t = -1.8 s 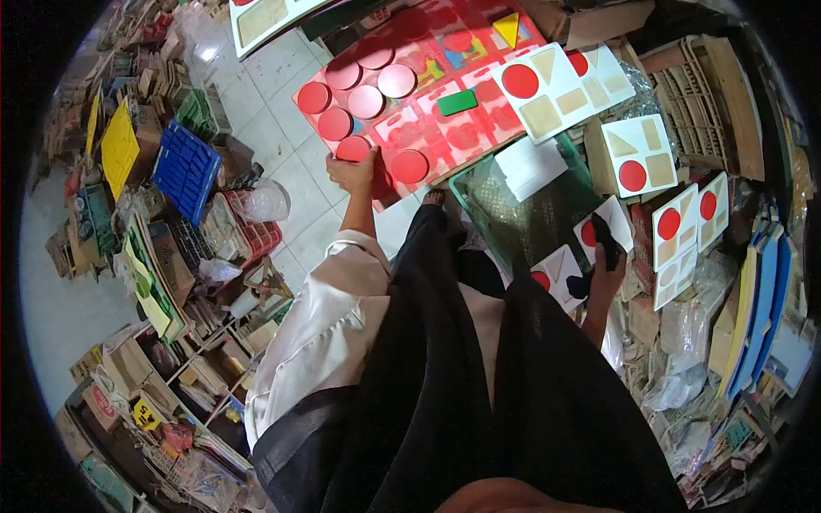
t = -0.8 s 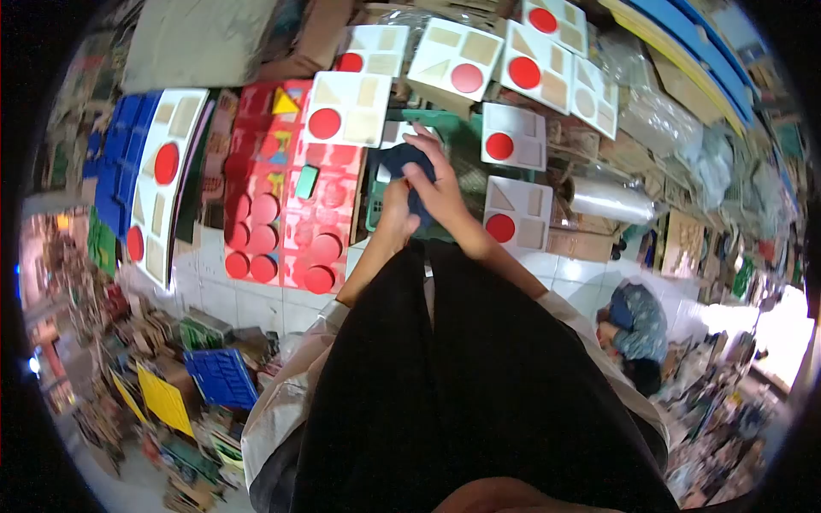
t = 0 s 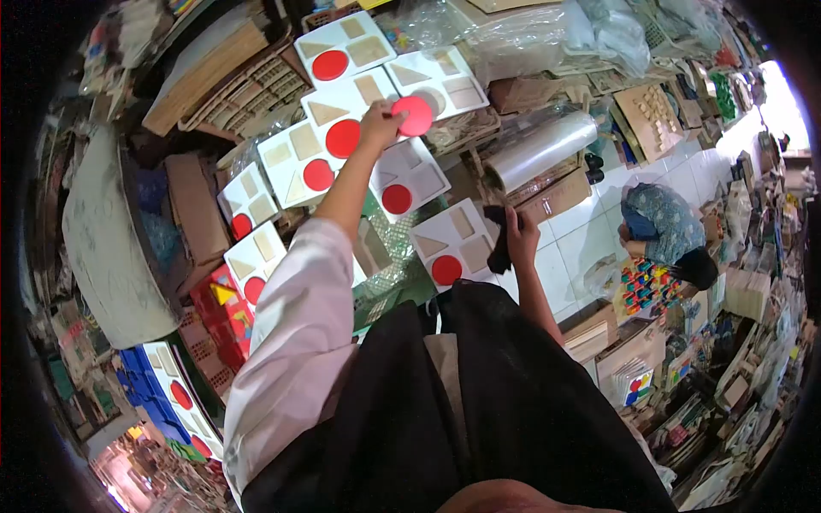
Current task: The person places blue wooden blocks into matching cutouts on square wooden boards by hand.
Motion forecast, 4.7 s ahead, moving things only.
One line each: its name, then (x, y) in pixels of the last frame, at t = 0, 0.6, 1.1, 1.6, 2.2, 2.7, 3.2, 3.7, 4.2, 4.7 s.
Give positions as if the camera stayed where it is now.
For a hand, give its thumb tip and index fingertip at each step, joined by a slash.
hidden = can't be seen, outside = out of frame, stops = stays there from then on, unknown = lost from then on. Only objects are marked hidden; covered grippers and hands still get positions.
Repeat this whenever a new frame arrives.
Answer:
dark blue cloth: (498, 239) (532, 254) (383, 258) (310, 327) (329, 331) (321, 348) (313, 365) (270, 319) (302, 289) (289, 284)
red wooden disc: (412, 115) (429, 100) stops
blue square wooden block: hidden hidden hidden hidden hidden (168, 431) (167, 434) (299, 339) (296, 337) (293, 308)
left hand: (405, 112)/(391, 107) (419, 103)/(418, 93) (351, 334)/(349, 329) (293, 405)/(289, 403) (237, 457)/(232, 455) (172, 422)/(174, 437) (172, 448)/(157, 428) (273, 340)/(276, 325) (275, 349)/(289, 320) (278, 319)/(291, 309)
right hand: (509, 210)/(513, 214) (545, 234)/(542, 246) (379, 247)/(370, 236) (322, 329)/(317, 319) (344, 332)/(333, 309) (358, 343)/(356, 328) (316, 365)/(287, 341) (253, 312)/(264, 310) (280, 281)/(291, 274) (272, 278)/(277, 272)

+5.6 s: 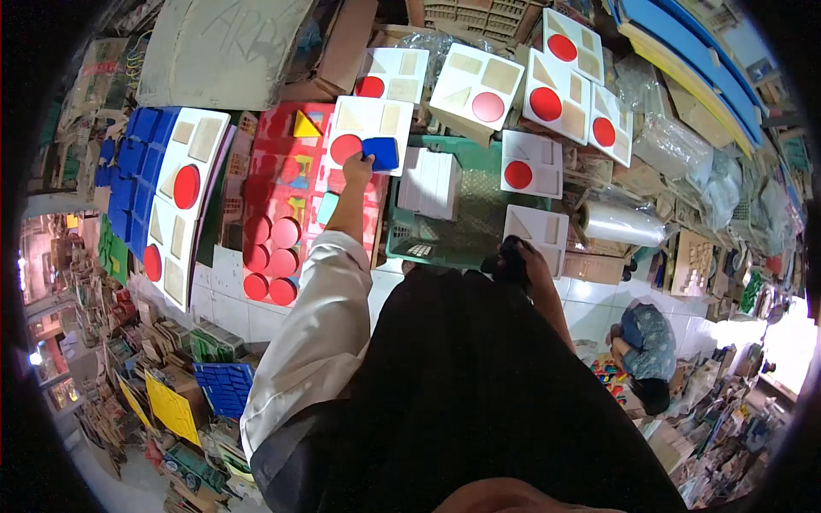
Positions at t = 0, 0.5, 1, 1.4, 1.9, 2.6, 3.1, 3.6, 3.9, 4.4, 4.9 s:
dark blue cloth: (508, 263) (527, 259) (530, 252) (466, 282) (439, 292) (399, 306) (380, 285) (387, 204) (410, 217) (449, 171) (475, 176)
blue square wooden block: hidden hidden hidden hidden (129, 216) (131, 213) (133, 270) (413, 231) (405, 234) (438, 221) (427, 194)
left hand: (373, 153)/(366, 155) (377, 155)/(364, 150) (385, 171)/(391, 139) (258, 266)/(248, 233) (129, 234)/(112, 216) (133, 225)/(117, 220) (104, 289)/(117, 251) (395, 219)/(399, 219) (388, 212)/(426, 199) (436, 213)/(440, 199) (431, 196)/(421, 177)
right hand: (520, 245)/(511, 244) (535, 242)/(526, 241) (539, 233)/(533, 234) (469, 261)/(469, 259) (393, 282)/(396, 277) (404, 288)/(406, 283) (392, 259)/(388, 247) (385, 195)/(395, 195) (404, 223)/(408, 199) (456, 166)/(456, 171) (487, 154)/(466, 159)

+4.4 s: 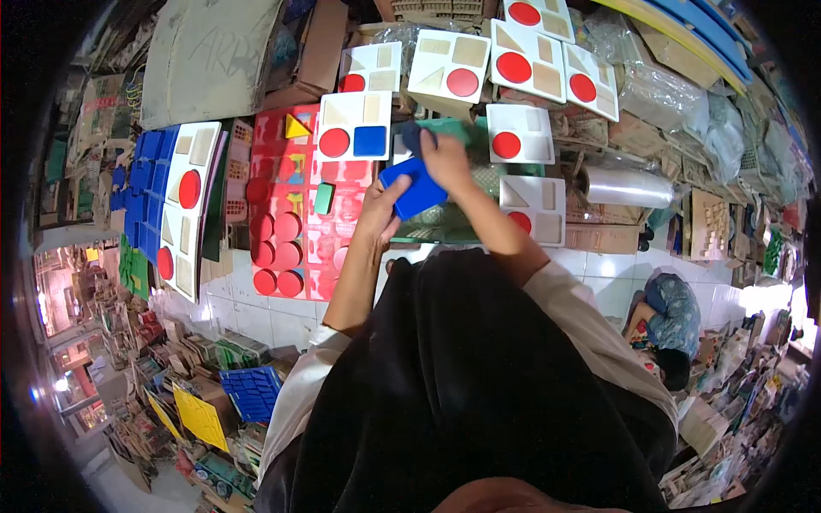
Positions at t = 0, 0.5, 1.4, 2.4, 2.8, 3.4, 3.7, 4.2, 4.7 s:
dark blue cloth: (414, 137) (438, 137) (501, 159) hidden hidden hidden hidden (396, 227) (360, 186)
blue square wooden block: (413, 187) (399, 166) (377, 104) (383, 92) (385, 78) stops
blue square wooden block: (145, 204) (145, 204) (145, 204) (145, 204) (145, 204) (145, 204) (143, 202) (116, 220) (389, 209)
left hand: (402, 175)/(409, 164) (394, 160)/(386, 145) (364, 91)/(366, 94) (382, 82)/(372, 75) (392, 76)/(373, 62) (142, 213)/(129, 207) (149, 206)/(132, 196) (103, 230)/(103, 205) (371, 176)/(376, 168)
right hand: (417, 130)/(423, 138) (445, 113)/(428, 123) (505, 142)/(499, 153) (554, 214)/(549, 223) (538, 206)/(536, 214) (392, 217)/(403, 219) (368, 246)/(374, 252) (388, 215)/(400, 213) (353, 187)/(363, 177)

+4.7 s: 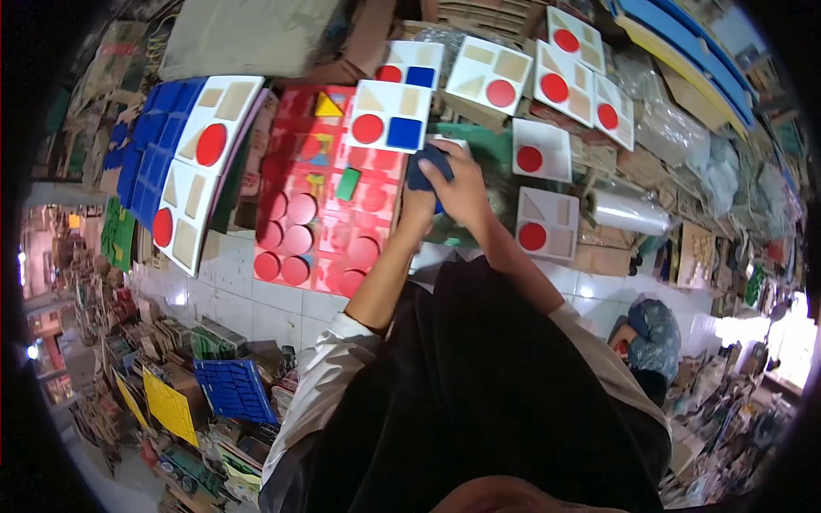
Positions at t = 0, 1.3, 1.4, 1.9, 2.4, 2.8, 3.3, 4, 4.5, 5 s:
dark blue cloth: (428, 167) (494, 133) (501, 130) (516, 130) (485, 161) (546, 200) (565, 247) (570, 251) hidden hidden
blue square wooden block: (436, 199) (475, 170) (489, 178) (474, 163) (509, 203) (463, 95) (505, 66) stops
left hand: (430, 161)/(433, 156) (463, 145)/(493, 143) (473, 156)/(490, 153) (465, 151)/(473, 147) (518, 188)/(510, 175) (463, 81)/(457, 86) (504, 58)/(498, 54) (499, 64)/(496, 59) (139, 117)/(132, 111) (164, 125)/(144, 116)
right hand: (424, 166)/(429, 159) (492, 146)/(496, 130) (500, 125)/(499, 132) (504, 126)/(505, 128) (486, 153)/(468, 163) (558, 178)/(536, 179) (579, 233)/(563, 234) (585, 235)/(570, 236) (509, 203)/(500, 210) (415, 223)/(428, 217)

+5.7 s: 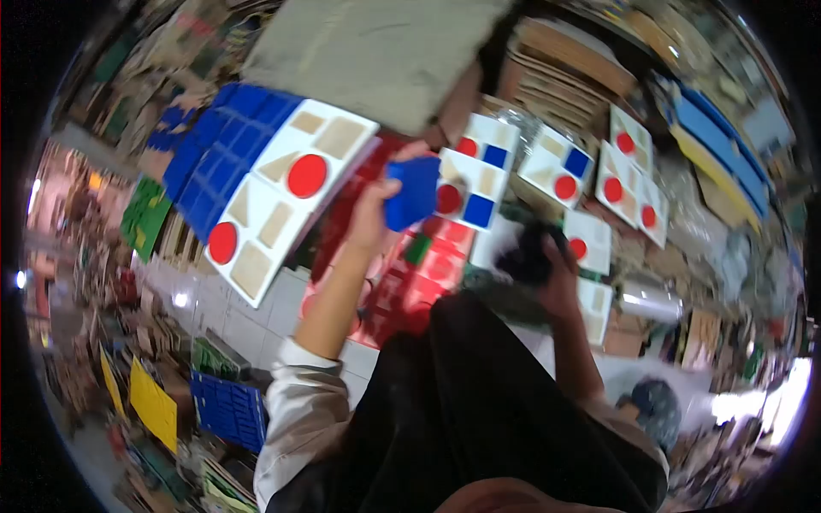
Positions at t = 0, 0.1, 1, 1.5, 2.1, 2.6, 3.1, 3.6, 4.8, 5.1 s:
dark blue cloth: (530, 254) (513, 230) (613, 227) (613, 251) (623, 261) (618, 304) (618, 385) (626, 375) (570, 395) (563, 406)
blue square wooden block: (412, 192) (491, 232) (568, 246) (597, 293) (591, 243) (595, 277) (585, 258) (598, 256) stops
left hand: (395, 181)/(419, 150) (483, 207)/(506, 197) (568, 238)/(573, 235) (607, 292)/(605, 273) (599, 248)/(598, 246) (601, 279)/(596, 276) (582, 258)/(578, 250) (604, 260)/(597, 249) (571, 394)/(567, 398) (559, 402)/(558, 404)
right hand: (549, 241)/(535, 226) (513, 251)/(519, 226) (616, 229)/(609, 227) (614, 260)/(604, 236) (618, 258)/(623, 254) (635, 285)/(635, 287) (632, 376)/(625, 380) (630, 368)/(624, 373) (573, 388)/(579, 388) (566, 398)/(573, 399)

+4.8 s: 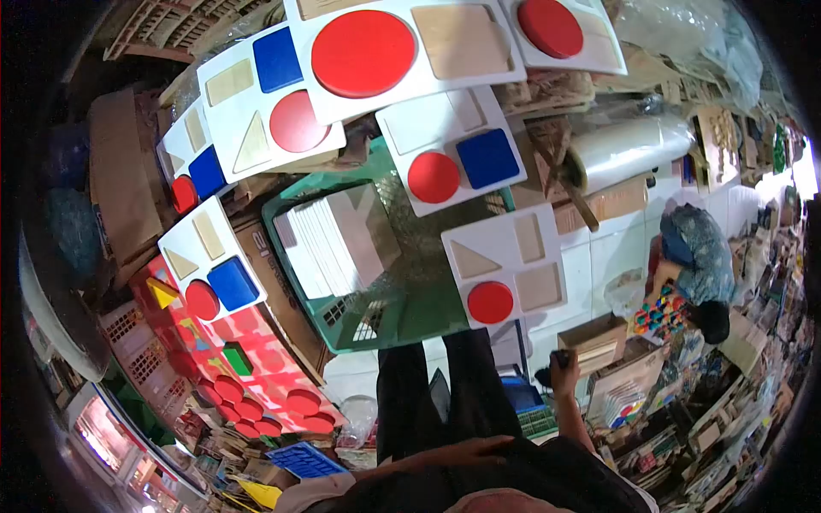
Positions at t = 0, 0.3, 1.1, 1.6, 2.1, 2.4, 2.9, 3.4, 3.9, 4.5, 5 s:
dark blue cloth: (552, 369) (551, 379) hidden hidden (372, 485) outside (331, 471) outside outside (234, 505) outside
blue square wooden block: hidden hidden hidden (83, 363) (74, 414) (184, 512) outside (270, 461) (243, 484) (249, 510) (100, 415)
left hand: (504, 462)/(515, 441) (501, 454)/(513, 436) (136, 504)/(129, 498) (87, 367)/(82, 372) unknown
right hand: (555, 355)/(565, 352) (553, 365)/(563, 360) (467, 334)/(478, 323) (442, 421)/(453, 419) (357, 478)/(366, 467) outside (295, 486)/(297, 447) outside/(239, 499) outside (190, 502)/(197, 478) outside/(212, 485)

